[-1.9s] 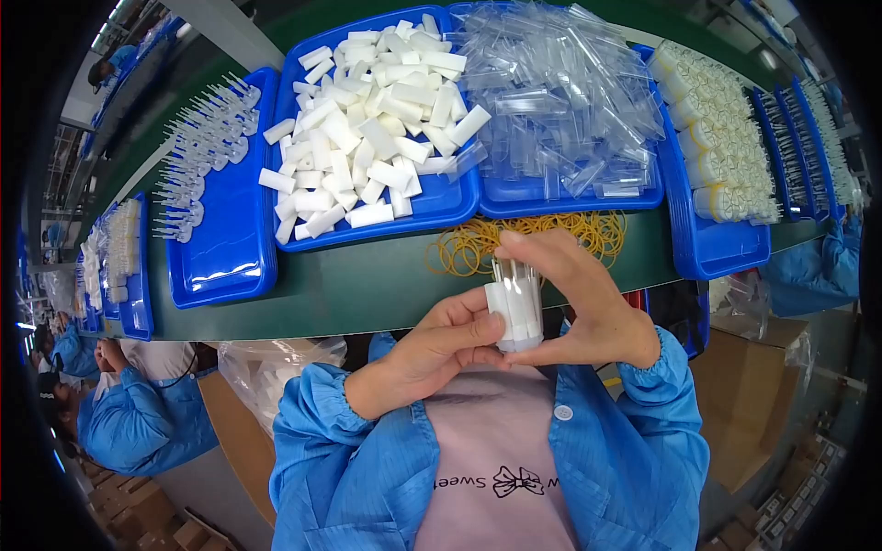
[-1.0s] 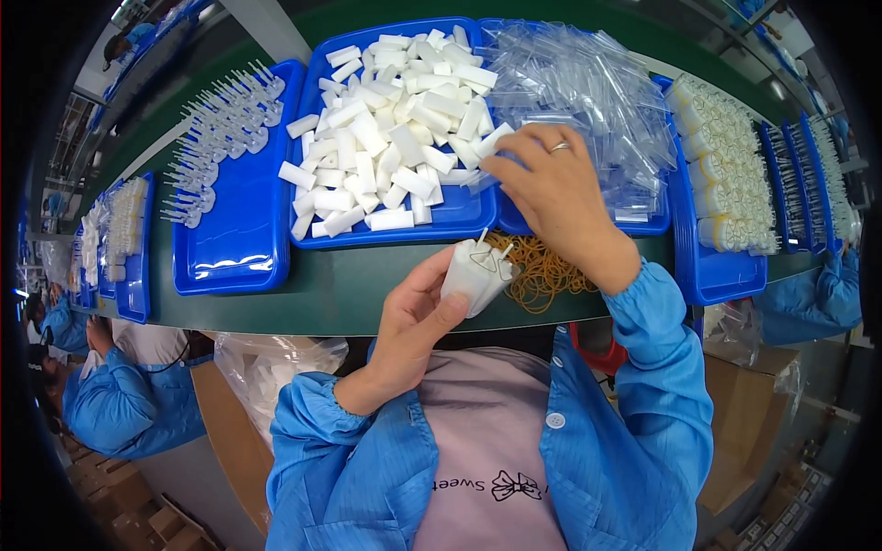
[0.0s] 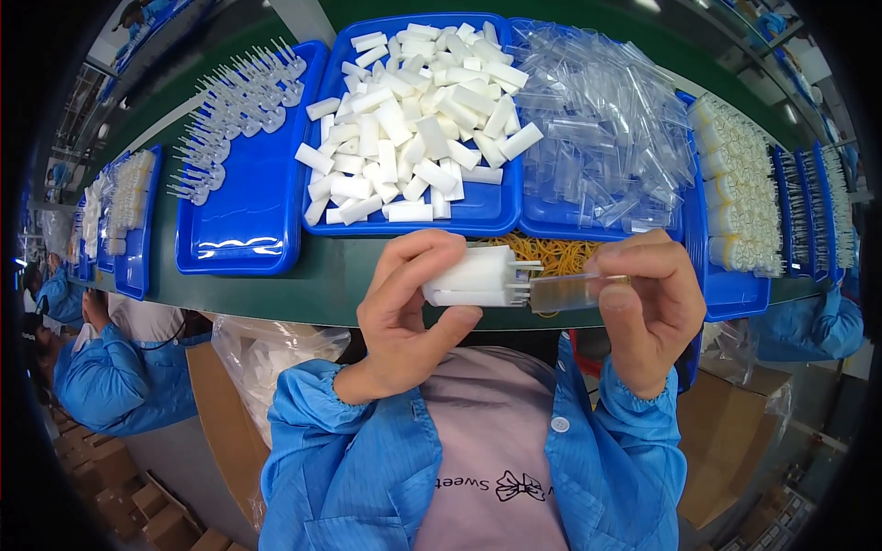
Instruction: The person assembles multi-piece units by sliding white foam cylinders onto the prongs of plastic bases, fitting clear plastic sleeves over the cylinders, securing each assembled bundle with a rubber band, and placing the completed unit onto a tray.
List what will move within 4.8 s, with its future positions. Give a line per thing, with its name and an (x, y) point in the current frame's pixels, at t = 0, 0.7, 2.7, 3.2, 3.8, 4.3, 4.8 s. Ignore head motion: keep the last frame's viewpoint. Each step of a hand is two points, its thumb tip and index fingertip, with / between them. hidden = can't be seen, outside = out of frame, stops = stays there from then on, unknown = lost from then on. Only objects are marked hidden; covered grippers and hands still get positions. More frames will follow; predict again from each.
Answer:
pronged base with white foam cylinders: (475, 277) (483, 279) (511, 260) (534, 280) (535, 288) (527, 277) (508, 276)
clear plastic sleeve: (571, 292) (557, 293) (562, 260) (559, 241) (548, 270) (540, 277) (517, 274)
left hand: (474, 313)/(460, 246) (485, 321)/(472, 253) (513, 276)/(526, 242) (529, 268)/(543, 246) (525, 290)/(542, 258) (490, 249)/(534, 247) (500, 240)/(534, 254)
right hand: (593, 289)/(604, 261) (564, 306)/(587, 272) (581, 252)/(573, 240) (580, 275)/(595, 200) (530, 325)/(539, 212) (522, 315)/(555, 218) (508, 319)/(519, 217)

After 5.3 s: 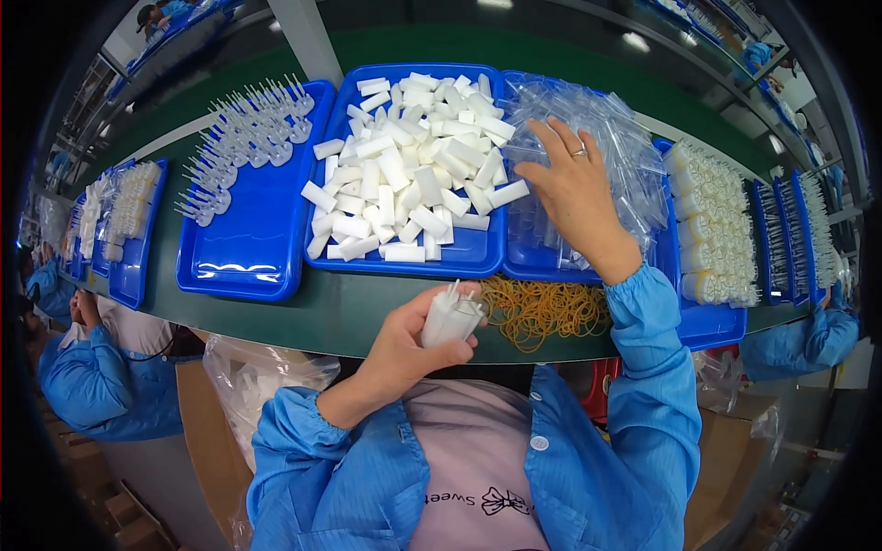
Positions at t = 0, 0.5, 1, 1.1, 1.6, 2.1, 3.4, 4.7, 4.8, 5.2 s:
pronged base with white foam cylinders: (451, 320) (442, 306) (463, 318) (464, 318) (461, 309) (460, 308) (494, 304) (468, 298) stops
clear plastic sleeve: hidden hidden (547, 310) (534, 310) (518, 307) (512, 304) (525, 276) (474, 295) (469, 291) hidden
left hand: (478, 349)/(470, 282) (436, 319)/(443, 273) (477, 359)/(463, 289) (479, 361)/(467, 289) (479, 345)/(468, 283) (483, 343)/(474, 286) (482, 302)/(498, 272) (454, 291)/(478, 280) (450, 293)/(475, 279) (454, 300)/(459, 255)
right hand: (546, 181)/(526, 168) (560, 200)/(570, 173) (525, 325)/(565, 282) (509, 318)/(554, 286) (489, 303)/(535, 295) (493, 299)/(530, 290) (534, 293)/(552, 230) (471, 334)/(459, 255) (486, 300)/(475, 232) (550, 197)/(549, 179)

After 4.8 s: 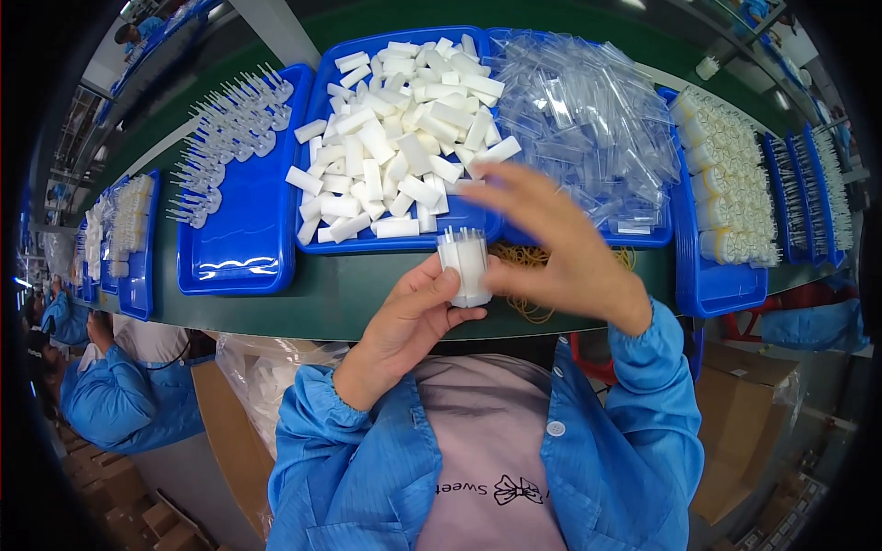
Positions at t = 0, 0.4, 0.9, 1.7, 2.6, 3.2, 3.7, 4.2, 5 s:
pronged base with white foam cylinders: (464, 267) (469, 270) (473, 282) (466, 285) (475, 295) (476, 311) (488, 317) (501, 287) (516, 317)
clear plastic sleeve: hidden hidden (541, 246) (552, 296) (548, 300) (545, 328) (547, 324) (551, 279) (530, 278)
left hand: (449, 266)/(478, 248) (453, 273)/(458, 224) (440, 297)/(459, 253) (463, 334)/(454, 266) (470, 349)/(464, 275) (471, 345)/(472, 302) (478, 337)/(490, 296) (500, 307)/(507, 260) (505, 277)/(545, 289)
right hand: (489, 271)/(469, 198) (553, 156)/(550, 136) (548, 263)/(530, 223) (560, 312)/(582, 274) (553, 309)/(564, 273) (534, 354)/(558, 309) (541, 341)/(563, 298) (550, 290)/(551, 260) (513, 349)/(536, 232)

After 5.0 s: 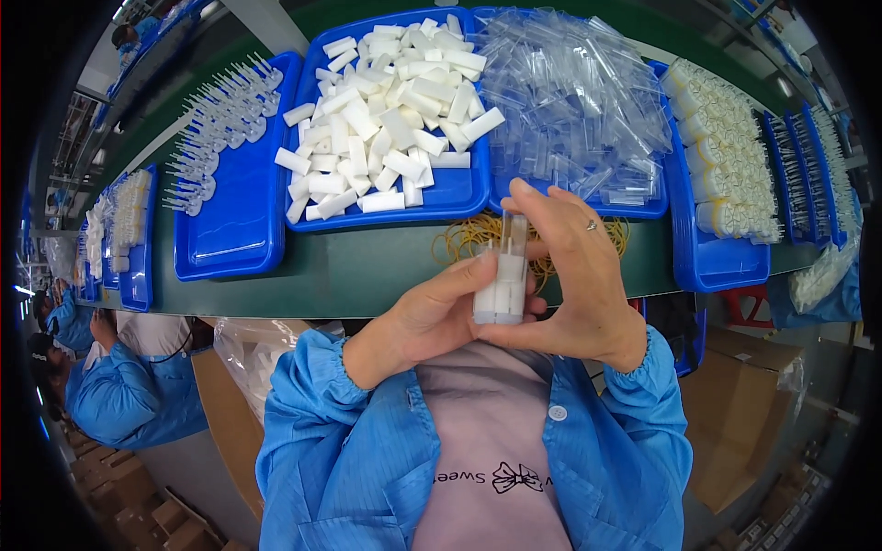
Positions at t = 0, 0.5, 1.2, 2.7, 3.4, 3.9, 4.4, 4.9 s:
pronged base with white foam cylinders: (499, 287) (485, 295) (317, 244) (453, 255) (513, 264) (515, 284) (514, 300) (514, 277)
clear plastic sleeve: (513, 245) (497, 290) hidden hidden hidden hidden hidden hidden
yellow rubber band: hidden hidden hidden (513, 274) (521, 260) (515, 295) (511, 316) (507, 294)
left hand: (486, 245)/(532, 260) (469, 256)/(520, 269) (323, 241)/(343, 195) (374, 246)/(502, 221) (517, 266)/(526, 204) (500, 345)/(482, 184) (491, 375)/(484, 214) (498, 334)/(478, 187)
right hand: (498, 321)/(509, 193) (482, 333)/(480, 225) (494, 237)/(496, 232) (613, 290)/(596, 217) (507, 303)/(503, 271) (519, 357)/(544, 225) (514, 353)/(555, 265) (512, 324)/(541, 242)

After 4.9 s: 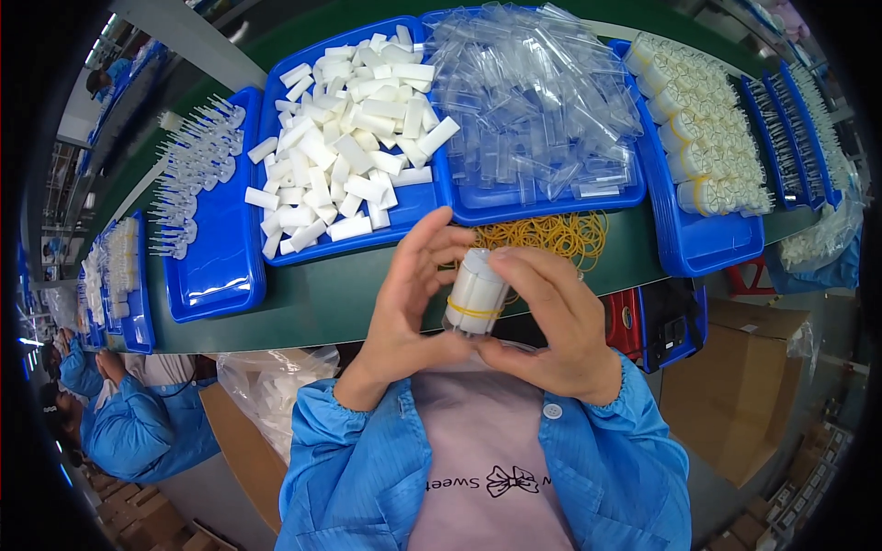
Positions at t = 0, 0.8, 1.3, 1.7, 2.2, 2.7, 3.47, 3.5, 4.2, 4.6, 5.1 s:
pronged base with white foam cylinders: (477, 293) (469, 313) (489, 341) (486, 341) (467, 316) (721, 261) (761, 231) stops
yellow rubber band: (473, 311) (473, 328) (491, 356) (489, 356) (482, 332) (732, 264) hidden hidden hidden hidden hidden
left hand: (464, 354)/(431, 206) (448, 303)/(482, 253) (444, 338)/(472, 295) (468, 337)/(480, 297) (460, 321)/(451, 269) (478, 320)/(480, 277) (432, 280)/(431, 276) (434, 280)/(433, 276) (286, 291)/(288, 291) (254, 295)/(259, 294) (251, 290)/(254, 291)
right hand: (487, 337)/(498, 256) (478, 359)/(481, 275) (495, 373)/(503, 299) (487, 373)/(499, 299) (478, 363)/(491, 277) (719, 282)/(754, 257) (752, 231)/(779, 218) (748, 231)/(777, 214) (706, 213)/(717, 186) (702, 211)/(715, 181) (701, 209)/(715, 178)

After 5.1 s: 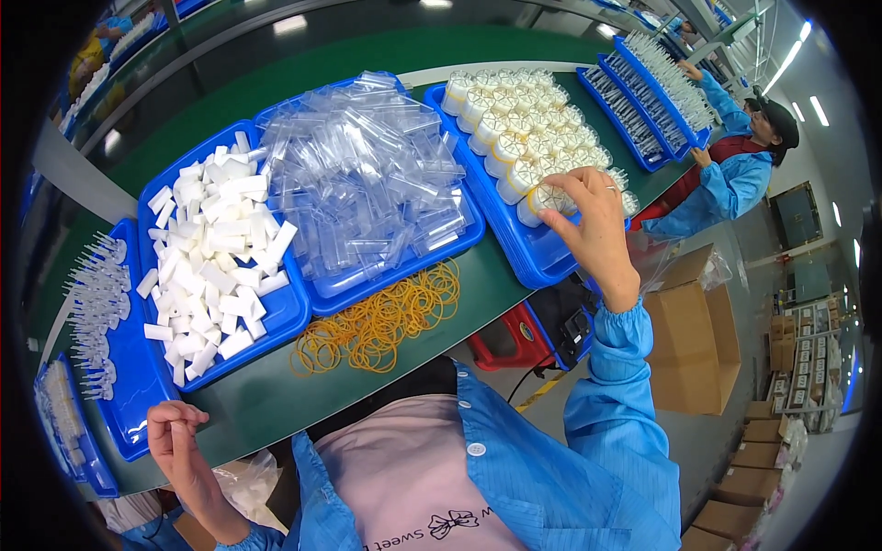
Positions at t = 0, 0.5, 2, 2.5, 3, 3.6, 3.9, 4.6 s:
pronged plastic base: hidden hidden (124, 258) (113, 250) (274, 428) (325, 420) stops
white foam cylinder: (280, 242) (280, 242) (280, 242) (291, 337) (359, 372) (342, 350) (333, 376) (325, 432)
left hand: (176, 416)/(179, 417) (142, 395)/(145, 390) (132, 274)/(125, 260) (118, 273)/(109, 264) (251, 458)/(252, 428) (317, 451)/(309, 433) (321, 456)/(312, 434) (335, 456)/(317, 438)
right hand: (547, 217)/(553, 185) (645, 421)/(573, 423) (308, 259)/(296, 259) (307, 330)/(283, 328) (368, 373)/(361, 350) (349, 325)/(333, 331) (339, 352)/(325, 361) (343, 422)/(337, 408)

